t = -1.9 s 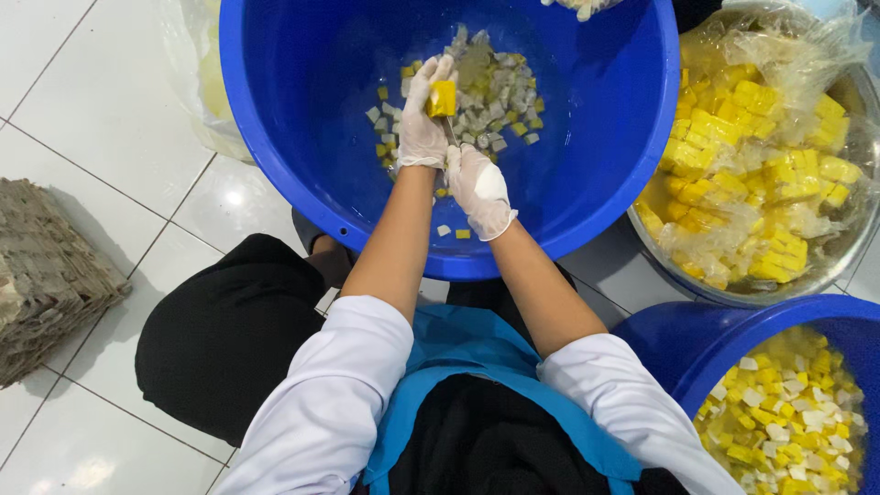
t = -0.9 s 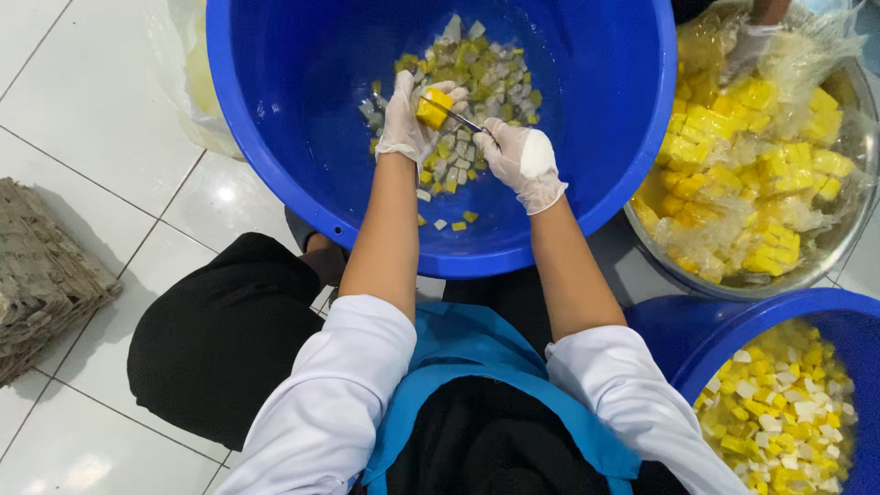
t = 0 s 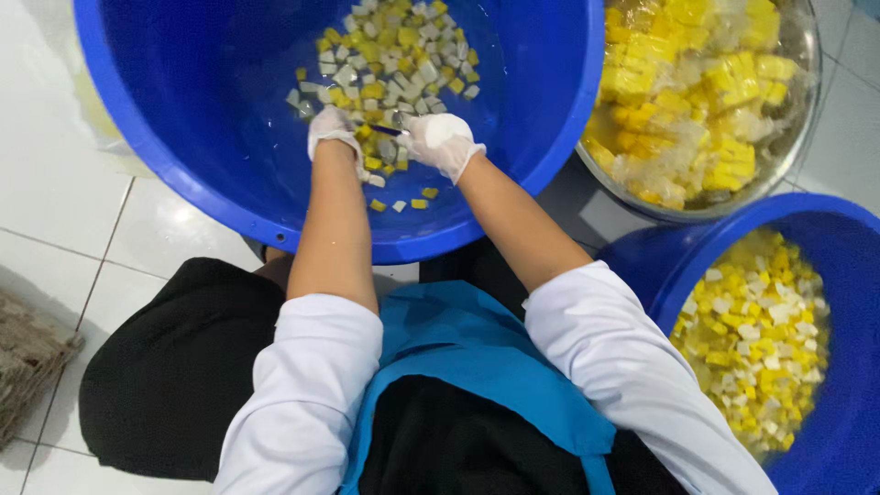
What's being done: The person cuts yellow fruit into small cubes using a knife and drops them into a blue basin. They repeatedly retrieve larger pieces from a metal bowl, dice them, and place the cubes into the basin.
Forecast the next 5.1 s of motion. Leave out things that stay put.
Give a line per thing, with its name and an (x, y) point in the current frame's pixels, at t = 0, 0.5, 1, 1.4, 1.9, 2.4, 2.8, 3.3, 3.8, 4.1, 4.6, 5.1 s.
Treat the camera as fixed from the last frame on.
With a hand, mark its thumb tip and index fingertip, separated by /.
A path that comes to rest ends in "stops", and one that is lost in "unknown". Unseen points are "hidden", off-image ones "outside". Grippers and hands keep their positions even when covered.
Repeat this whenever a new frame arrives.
small kitchen knife: (392, 132) (386, 58) (399, 100) (413, 97) (406, 100) (402, 99) (398, 66) (400, 69) (409, 66) (412, 62) stops
left hand: (346, 111)/(349, 116) (406, 62)/(419, 73) (398, 64)/(395, 68) (416, 63)/(418, 69) (411, 75)/(415, 75) (410, 77)/(412, 76) (413, 79)/(415, 78) (414, 81)/(415, 83) (419, 82)/(421, 79) (421, 86)/(421, 81) (423, 86)/(423, 80) (425, 81)/(425, 75)
right hand: (401, 138)/(408, 133) (408, 88)/(406, 79) (634, 87)/(636, 75) (609, 104)/(627, 88) (587, 40)/(579, 54) (588, 60)/(587, 46) (617, 52)/(611, 55) (676, 62)/(670, 73) (615, 85)/(609, 69) (580, 92)/(583, 85) (573, 100)/(578, 97) (572, 99)/(576, 97)

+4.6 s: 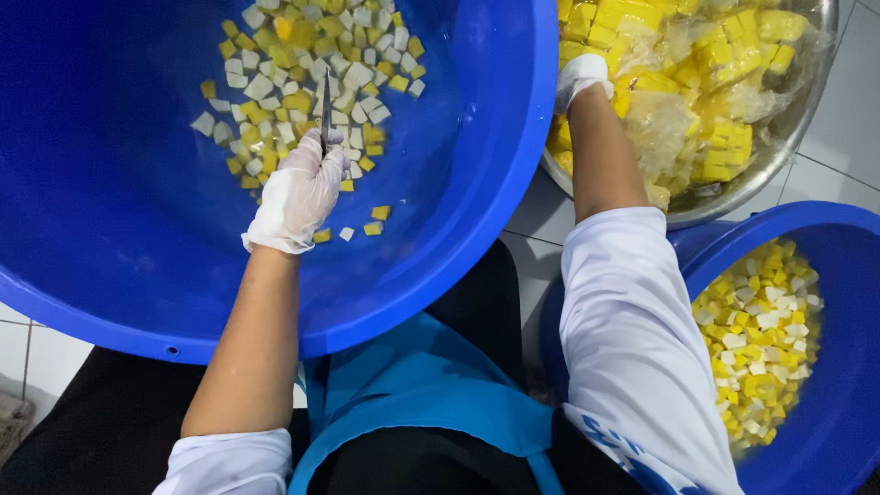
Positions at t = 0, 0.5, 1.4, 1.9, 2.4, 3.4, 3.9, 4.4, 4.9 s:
small kitchen knife: (325, 127) (322, 123) (323, 125) (322, 148) (308, 145) (303, 141) (301, 152) (301, 141) (322, 142)
clear plastic wrapper: hidden hidden (624, 82) (631, 103) (632, 119) (642, 98) (622, 107) (623, 103) (588, 89)
left hand: (335, 154)/(338, 141) (335, 152)/(338, 137) (336, 153)/(336, 137) (331, 161)/(335, 146) (327, 161)/(328, 149) (319, 161)/(322, 148) (321, 166)/(325, 150) (316, 163)/(323, 150) (324, 170)/(334, 163)
right hand: (550, 90)/(556, 84) (547, 92)/(554, 85) (623, 84)/(623, 84) (590, 109)/(595, 108) (591, 108)/(592, 110) (636, 81)/(633, 87) (656, 80)/(652, 84) (656, 80)/(650, 81) (550, 115)/(576, 57)

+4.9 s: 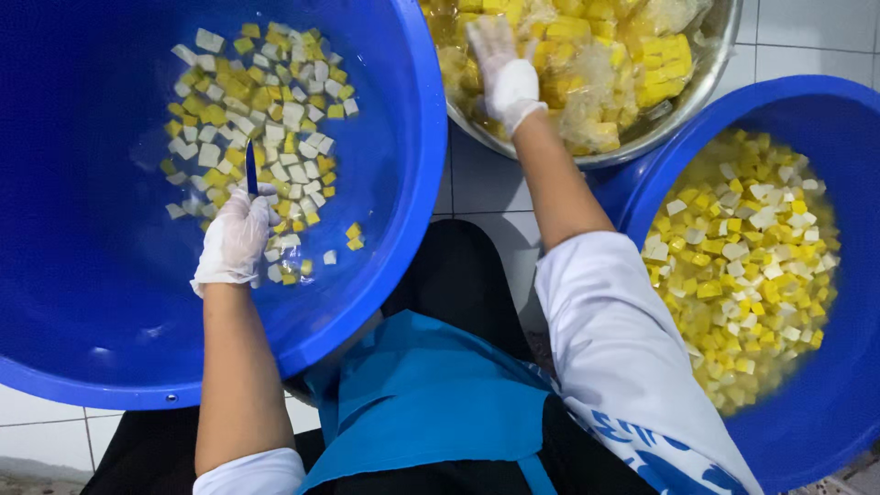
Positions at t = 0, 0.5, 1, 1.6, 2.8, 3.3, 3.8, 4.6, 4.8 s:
small kitchen knife: (252, 179) (254, 173) (251, 176) (272, 216) (214, 151) (181, 155) (229, 121) (516, 27) (510, 26)
clear plastic wrapper: (502, 48) (508, 38) (535, 38) (246, 127) (44, 242) hidden hidden hidden hidden
left hand: (260, 203)/(271, 194) (263, 199)/(270, 188) (256, 200)/(264, 191) (222, 162)/(233, 126) (30, 254)/(19, 249) (37, 264)/(33, 268) unknown
right hand: (477, 85)/(477, 22) outside outside (288, 106)/(280, 98) (267, 194)/(260, 176) (238, 193)/(232, 174) (263, 163)/(237, 136) (499, 51)/(522, 47) (505, 46)/(518, 41)

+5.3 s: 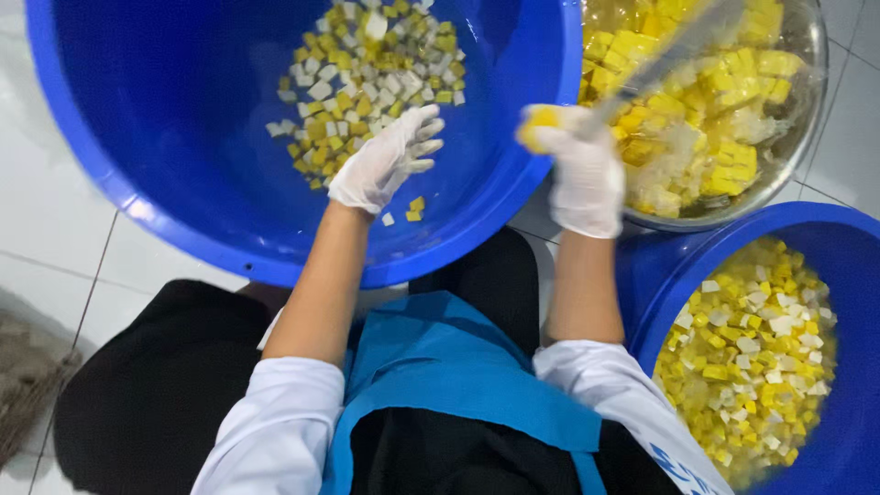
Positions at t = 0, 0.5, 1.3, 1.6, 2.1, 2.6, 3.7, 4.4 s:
small kitchen knife: (638, 83) (369, 115) (346, 127) (347, 135) (346, 132) (354, 132) (403, 125) (406, 161)
yellow food block: (540, 128) (337, 105) (327, 92) (321, 90) (317, 85) (323, 85) (352, 107) (379, 165)
left hand: (413, 111)/(438, 110) (307, 90)/(338, 82) (326, 101)/(315, 74) (313, 98)/(307, 74) (313, 96)/(304, 66) (317, 91)/(315, 68) (358, 123)/(365, 98) (385, 151)/(377, 151)
right hand: (547, 136)/(547, 126) (388, 154)/(386, 144) (364, 165)/(364, 152) (362, 166)/(368, 163) (362, 163)/(371, 158) (366, 161)/(377, 155) (423, 140)/(422, 130) (425, 163)/(432, 158)

